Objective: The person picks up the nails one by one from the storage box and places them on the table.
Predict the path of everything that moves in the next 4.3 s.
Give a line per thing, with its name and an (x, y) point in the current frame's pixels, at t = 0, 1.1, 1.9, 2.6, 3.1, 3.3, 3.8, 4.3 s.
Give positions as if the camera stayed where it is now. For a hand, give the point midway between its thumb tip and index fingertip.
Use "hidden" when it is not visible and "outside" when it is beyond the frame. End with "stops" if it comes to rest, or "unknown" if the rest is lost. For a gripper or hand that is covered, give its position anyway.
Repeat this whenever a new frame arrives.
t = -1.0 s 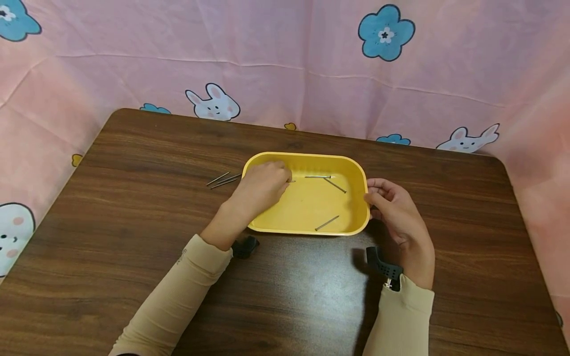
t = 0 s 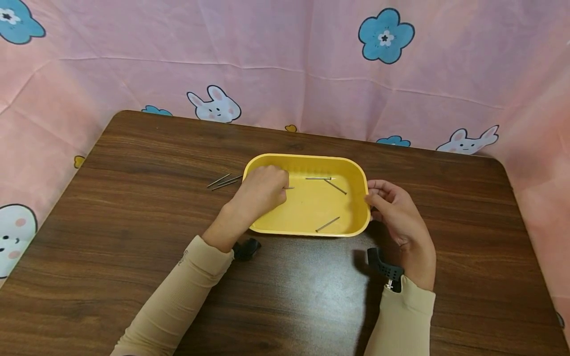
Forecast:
long steel nail: (289, 188) (287, 188) (287, 189) (281, 186) (279, 183) (276, 181) (273, 178) (268, 173)
left hand: (267, 188) (267, 189) (275, 191) (268, 188) (266, 185) (264, 183) (261, 181) (254, 178)

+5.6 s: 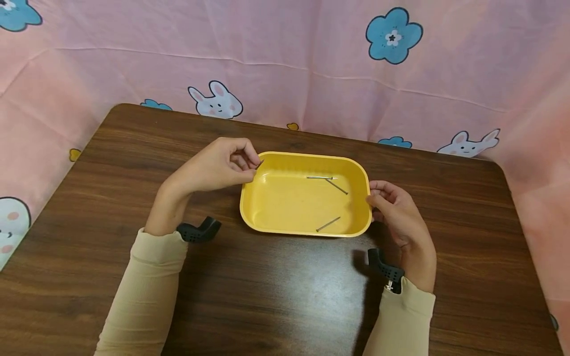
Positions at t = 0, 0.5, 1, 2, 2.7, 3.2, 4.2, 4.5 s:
long steel nail: (257, 166) (252, 162) (247, 162) (241, 168) (236, 166) (231, 167) (226, 166) (224, 168)
left hand: (245, 171) (242, 168) (238, 168) (232, 172) (226, 170) (222, 170) (216, 170) (214, 169)

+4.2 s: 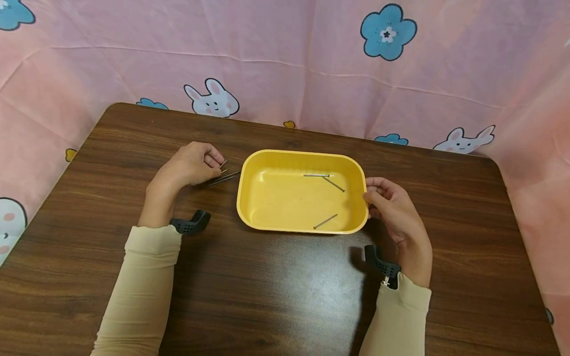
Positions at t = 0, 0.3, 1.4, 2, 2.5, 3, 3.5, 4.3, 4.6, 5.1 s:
left hand: (213, 168) (211, 168) (212, 161) (236, 161) (239, 165) (239, 171) stops
right hand: (354, 190) (353, 190) (353, 190) (354, 189) (355, 189) (355, 189) (355, 189) (336, 182) (319, 194) (309, 207)

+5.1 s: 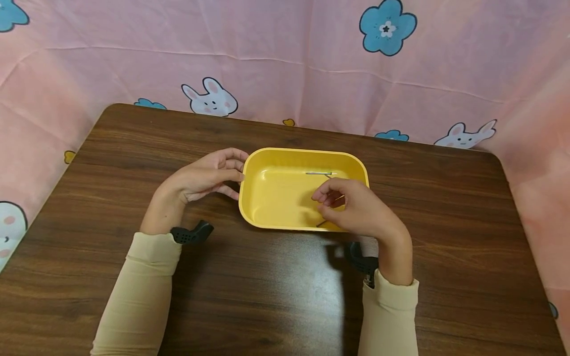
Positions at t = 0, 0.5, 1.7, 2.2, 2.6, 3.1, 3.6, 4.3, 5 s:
long steel nail: (322, 222) (322, 222) (322, 222) (323, 226) (322, 217) (320, 210) (322, 207) (322, 205) (327, 195)
right hand: (309, 206) (309, 212) (316, 215) (314, 218) (315, 216) (317, 213) (316, 213) (315, 210) (316, 199)

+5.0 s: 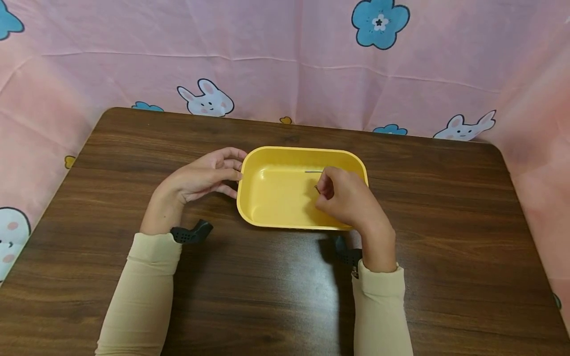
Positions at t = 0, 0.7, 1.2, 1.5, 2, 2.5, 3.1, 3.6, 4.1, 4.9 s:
long steel nail: (320, 193) (324, 179) (327, 175) (329, 176) (331, 174) (338, 176) (343, 176) (345, 176) (347, 176) (357, 175)
right hand: (313, 197) (318, 184) (319, 178) (320, 177) (322, 176) (329, 174) (333, 173) (336, 172) (338, 172) (347, 169)

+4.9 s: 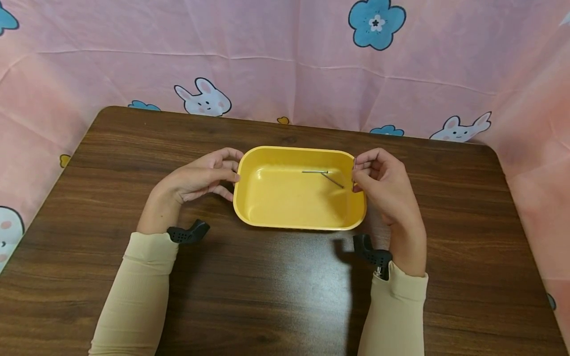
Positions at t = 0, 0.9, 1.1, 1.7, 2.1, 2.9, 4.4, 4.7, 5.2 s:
long steel nail: (354, 175) (367, 174) (368, 175) (372, 176) (373, 178) (375, 183) (377, 189) stops
right hand: (344, 168) (357, 167) (359, 167) (362, 169) (364, 171) (366, 177) (368, 191) stops

